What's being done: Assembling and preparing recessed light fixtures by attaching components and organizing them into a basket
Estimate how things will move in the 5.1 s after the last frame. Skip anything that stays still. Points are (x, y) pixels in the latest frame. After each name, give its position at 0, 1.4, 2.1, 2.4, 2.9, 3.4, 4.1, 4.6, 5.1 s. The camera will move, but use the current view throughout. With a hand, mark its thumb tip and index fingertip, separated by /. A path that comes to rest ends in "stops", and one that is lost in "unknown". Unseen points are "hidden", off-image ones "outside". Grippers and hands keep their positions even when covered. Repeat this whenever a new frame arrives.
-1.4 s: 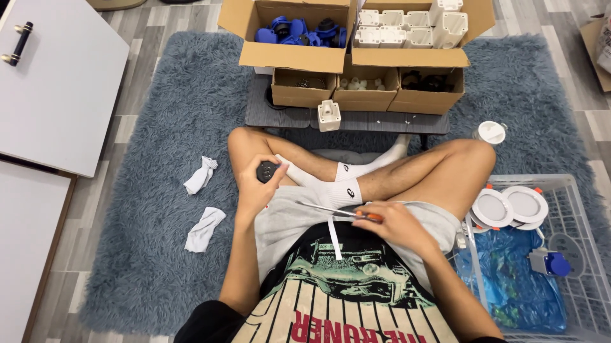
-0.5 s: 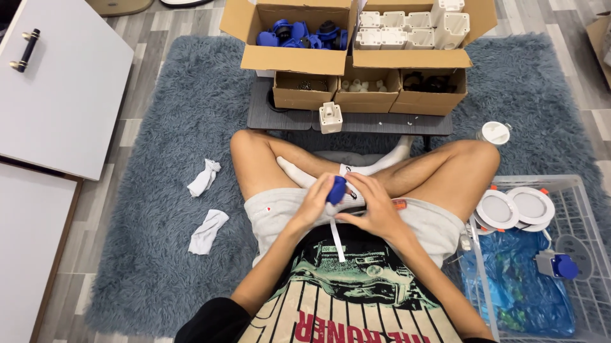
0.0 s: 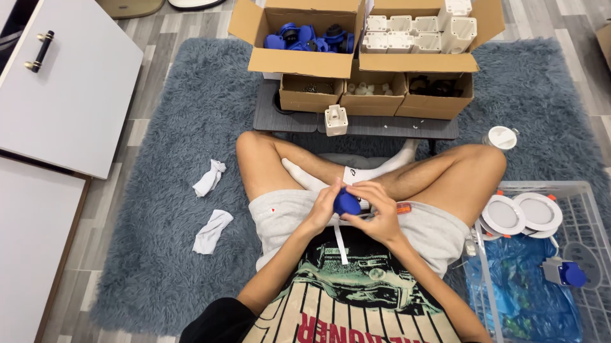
blue and black socket with flip cap: (347, 203) (348, 203) (354, 193) (356, 177) (332, 26) (341, 39) stops
left hand: (339, 180)/(352, 194) (339, 178)/(356, 189) (350, 182)/(355, 176) (364, 189)/(362, 168) (336, 45)/(338, 29) (343, 119)/(327, 97) (350, 139)/(334, 113) (348, 140)/(332, 113) (354, 136)/(336, 110)
right hand: (341, 215)/(347, 189) (376, 196)/(360, 186) (346, 202)/(362, 178) (354, 196)/(370, 173) (362, 195)/(377, 168) (367, 190)/(382, 168) (371, 157)/(378, 140) (376, 144)/(378, 129) (380, 140)/(379, 127)

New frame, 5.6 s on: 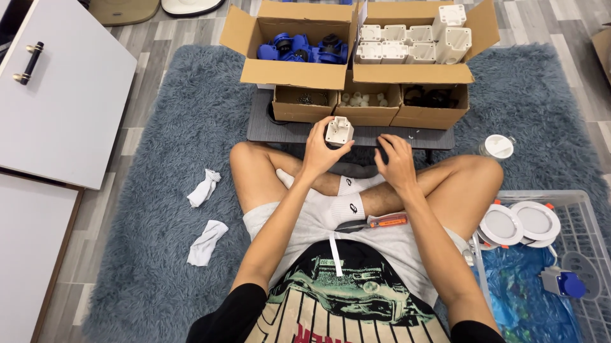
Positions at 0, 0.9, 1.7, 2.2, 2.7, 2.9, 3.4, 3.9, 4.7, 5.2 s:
white plastic housing: (338, 132) (344, 135) (347, 135) (349, 136) (350, 137) (351, 139) (352, 134) (348, 135) stops
left hand: (353, 144)/(334, 118) (360, 148)/(339, 121) (361, 151)/(342, 123) (362, 149)/(347, 121) (360, 151)/(343, 127) (362, 152)/(351, 123) (356, 149)/(347, 124) (359, 148)/(348, 123) (362, 153)/(350, 126) (362, 154)/(350, 127)
right hand: (377, 149)/(378, 137) (388, 142)/(385, 140) (386, 144)/(384, 142) (385, 140)/(384, 138) (381, 140)/(380, 138) (377, 143)/(375, 140) (371, 132)/(370, 127) (352, 126)/(351, 123) stops

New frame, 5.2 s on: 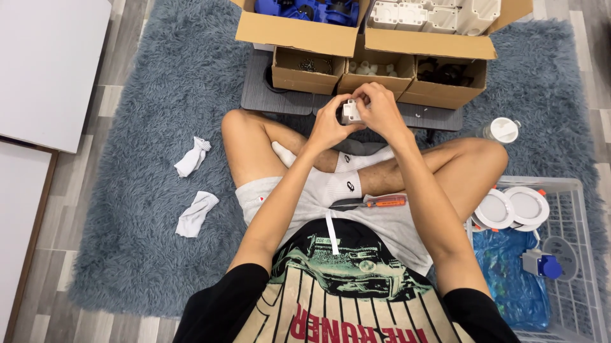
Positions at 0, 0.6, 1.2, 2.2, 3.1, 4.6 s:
white plastic housing: (352, 111) (351, 112) (351, 112) (350, 113) (353, 111) (379, 86)
left hand: (364, 129)/(353, 98) (364, 128)/(353, 97) (363, 128)/(353, 98) (363, 128)/(352, 99) (360, 127)/(352, 98) (371, 110)/(371, 81)
right hand: (358, 101)/(355, 99) (359, 101)/(355, 99) (358, 102)/(354, 100) (358, 102)/(354, 100) (364, 118)/(361, 117) (375, 125)/(380, 95)

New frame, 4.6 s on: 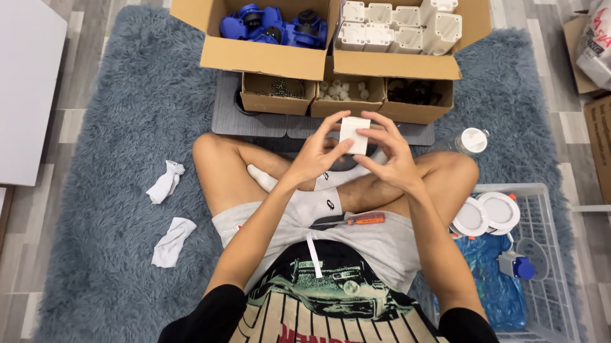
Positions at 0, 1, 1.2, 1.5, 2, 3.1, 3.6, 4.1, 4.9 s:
white plastic housing: (354, 135) (369, 37) outside outside outside stops
assembled white socket with blue cap: (516, 266) (516, 266) hidden hidden hidden (516, 261) (344, 150) (308, 134) (306, 134)
left hand: (349, 142)/(348, 112) (343, 144)/(340, 121) (346, 164)/(347, 149) (338, 180)/(342, 166) (356, 182)/(353, 174) (347, 182)/(345, 172) (338, 150)/(344, 128) (306, 129)/(307, 121) (308, 128)/(298, 123)
right hand: (354, 158)/(357, 129) (370, 68)/(377, 35) outside (402, 10)/outside (553, 96)/(603, 60) (507, 259)/(528, 258) (338, 162)/(348, 139) (305, 142)/(310, 119) (303, 143)/(309, 119)

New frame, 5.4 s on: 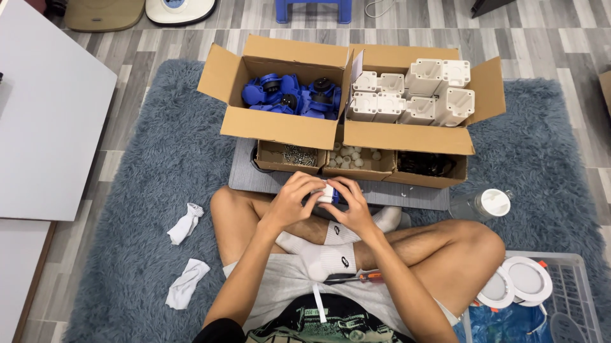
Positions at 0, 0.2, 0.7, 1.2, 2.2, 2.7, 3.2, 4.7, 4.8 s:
orange-handled screwdriver: (361, 277) (361, 277) (361, 277) (361, 277) (374, 258) (398, 217) (407, 215) (394, 210) (394, 210)
left hand: (320, 191)/(327, 187) (327, 190)/(324, 181) (323, 190)/(327, 188) (375, 188)/(365, 181) (366, 261)/(378, 251) (327, 199)/(336, 183) (343, 201)/(342, 184) (333, 204)/(336, 187) (332, 204)/(336, 187)
right hand: (322, 202)/(328, 181) (322, 203)/(327, 181) (321, 204)/(327, 182) (329, 196)/(332, 189) (387, 275)/(386, 240) (432, 229)/(428, 220) (439, 220)/(435, 214) (415, 209)/(413, 205) (414, 213)/(415, 205)

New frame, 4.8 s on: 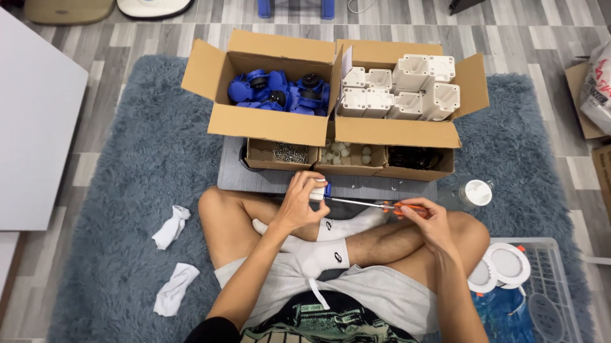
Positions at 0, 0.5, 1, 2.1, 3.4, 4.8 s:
right hand: (401, 208)/(402, 200) (405, 209)/(402, 216) (404, 223)/(407, 214) (413, 204)/(405, 205) (418, 211)/(413, 204) (409, 210)/(401, 212)

